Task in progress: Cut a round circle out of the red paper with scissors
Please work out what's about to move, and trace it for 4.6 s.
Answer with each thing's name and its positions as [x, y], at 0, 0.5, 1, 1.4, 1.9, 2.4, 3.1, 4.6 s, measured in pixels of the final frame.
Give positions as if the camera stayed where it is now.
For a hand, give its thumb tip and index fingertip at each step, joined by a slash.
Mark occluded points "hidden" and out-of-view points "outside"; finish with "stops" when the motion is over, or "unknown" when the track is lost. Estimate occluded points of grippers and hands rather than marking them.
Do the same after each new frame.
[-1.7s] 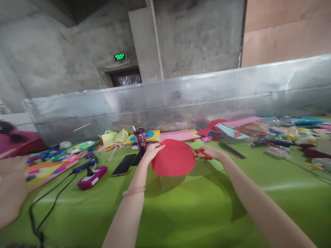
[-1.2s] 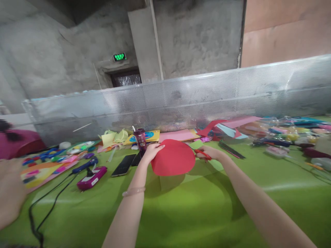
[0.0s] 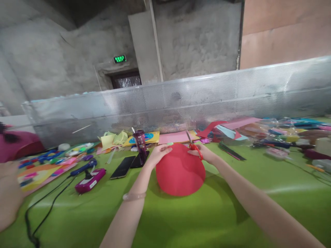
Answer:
round red paper: [180, 170] [176, 148] [175, 146] [175, 146] [175, 146] [174, 146] stops
red-handled scissors: [193, 145] [201, 140] [198, 146] stops
left hand: [171, 148]/[172, 147] [163, 143]/[163, 142] [161, 141]/[161, 140] stops
right hand: [189, 152]/[190, 152] [195, 141]/[197, 145] [195, 149]/[196, 150] [194, 149]/[194, 151] [192, 148]/[194, 151] [193, 148]/[197, 152] stops

